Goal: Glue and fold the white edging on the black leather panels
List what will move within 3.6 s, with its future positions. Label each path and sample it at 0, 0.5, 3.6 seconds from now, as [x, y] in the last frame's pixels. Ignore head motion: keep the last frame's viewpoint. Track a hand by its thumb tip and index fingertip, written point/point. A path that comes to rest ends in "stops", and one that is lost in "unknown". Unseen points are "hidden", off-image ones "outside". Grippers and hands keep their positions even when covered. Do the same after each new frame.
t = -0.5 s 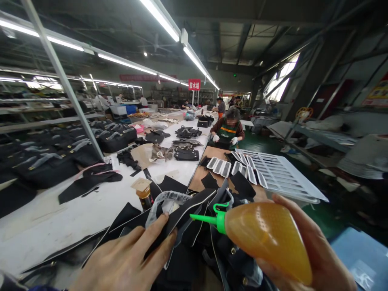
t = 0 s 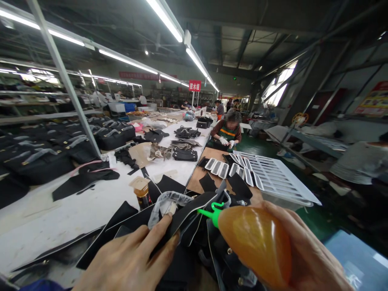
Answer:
amber glue bottle with green nozzle: [253, 240] [256, 244] [249, 224]
right hand: [243, 255]/[255, 211] [251, 250]/[261, 206] [237, 236]/[242, 177]

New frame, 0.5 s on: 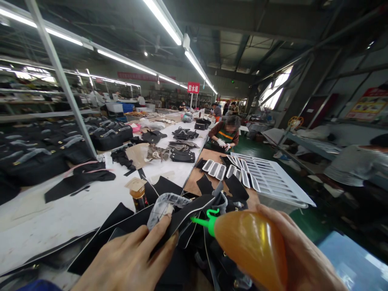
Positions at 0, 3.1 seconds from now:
amber glue bottle with green nozzle: [249, 244] [241, 224]
right hand: [243, 250]/[254, 207] [229, 235]/[235, 178]

